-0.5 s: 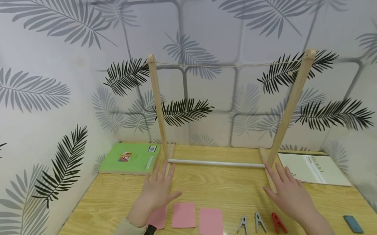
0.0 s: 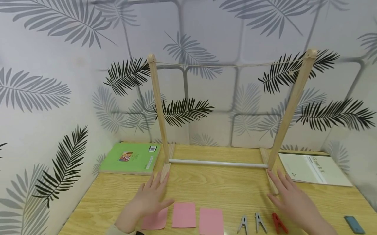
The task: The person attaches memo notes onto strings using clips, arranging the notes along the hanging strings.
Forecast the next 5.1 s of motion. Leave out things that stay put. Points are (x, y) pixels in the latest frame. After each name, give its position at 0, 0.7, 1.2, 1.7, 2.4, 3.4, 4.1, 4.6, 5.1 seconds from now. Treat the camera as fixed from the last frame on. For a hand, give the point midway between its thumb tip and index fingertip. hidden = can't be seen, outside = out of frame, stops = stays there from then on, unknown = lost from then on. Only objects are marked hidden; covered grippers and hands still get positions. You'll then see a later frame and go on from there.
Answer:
left hand: (174, 181) (164, 191) (160, 192) (158, 196) (157, 201) stops
right hand: (262, 178) (266, 188) (268, 197) (271, 202) (270, 206) (272, 214) stops

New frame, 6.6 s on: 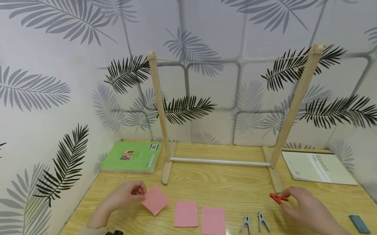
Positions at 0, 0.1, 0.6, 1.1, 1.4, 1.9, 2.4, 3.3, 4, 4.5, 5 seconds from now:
pink memo note: (155, 200) (156, 198) (159, 191) (159, 186) (159, 185) (162, 180) (165, 177) (167, 171) (168, 165) (170, 159) (172, 153)
red clothespin: (278, 198) (278, 199) (278, 192) (278, 186) (277, 185) (273, 180) (267, 172) (260, 158) (254, 148) (253, 144) (253, 131)
left hand: (151, 189) (151, 188) (155, 182) (156, 178) (156, 177) (158, 173) (160, 172) (162, 166) (163, 162) (164, 157) (166, 151)
right hand: (274, 197) (273, 196) (274, 190) (273, 184) (273, 183) (270, 178) (264, 170) (257, 157) (251, 147) (251, 141) (252, 131)

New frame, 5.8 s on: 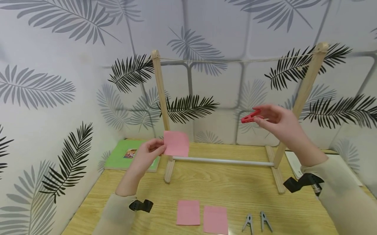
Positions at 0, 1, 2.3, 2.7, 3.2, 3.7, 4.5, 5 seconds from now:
pink memo note: (176, 144) (176, 139) (180, 129) (179, 124) (179, 120) (180, 113) (180, 103) (181, 97)
red clothespin: (251, 117) (238, 99) (228, 80) (225, 76) (220, 65) (215, 55) (208, 46) (201, 45)
left hand: (170, 143) (170, 139) (172, 130) (171, 126) (171, 121) (172, 116) (172, 106) (173, 101)
right hand: (249, 114) (238, 97) (228, 80) (225, 75) (219, 66) (215, 57) (208, 48) (201, 47)

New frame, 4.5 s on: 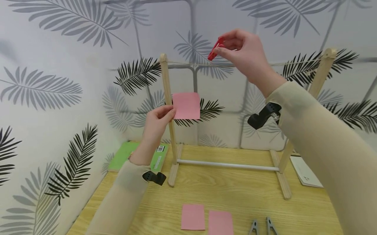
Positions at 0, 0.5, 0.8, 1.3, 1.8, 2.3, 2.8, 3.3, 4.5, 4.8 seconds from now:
pink memo note: (186, 106) (187, 100) (188, 98) (191, 97) (193, 96) (194, 95) (194, 93) (194, 91) (196, 88) (195, 87)
red clothespin: (216, 50) (209, 49) (203, 51) (200, 53) (198, 57) (196, 60) (195, 66) stops
left hand: (178, 109) (179, 103) (179, 102) (181, 100) (183, 99) (184, 99) (184, 97) stops
right hand: (216, 52) (209, 51) (203, 52) (200, 54) (198, 57) (196, 60) (193, 65) stops

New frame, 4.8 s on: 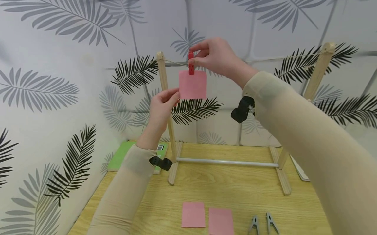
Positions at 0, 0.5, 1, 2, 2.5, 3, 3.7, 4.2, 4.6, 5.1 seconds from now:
left hand: (182, 93) (180, 94) (177, 95) (178, 96) (180, 99) (182, 104) (185, 120) (187, 129) (190, 136) (193, 150)
right hand: (190, 62) (189, 62) (191, 61) (203, 52) (215, 56) (228, 71) (239, 101) (244, 120) (248, 134) (253, 150)

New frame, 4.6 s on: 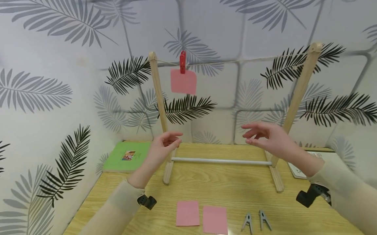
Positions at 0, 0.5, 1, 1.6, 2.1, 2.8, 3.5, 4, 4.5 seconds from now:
left hand: (184, 136) (187, 149) (188, 162) (189, 172) (189, 177) (188, 184) (188, 191) (187, 195) (187, 196)
right hand: (240, 133) (246, 149) (248, 160) (251, 174) (254, 181) (255, 188) (260, 201) (262, 206) (263, 209)

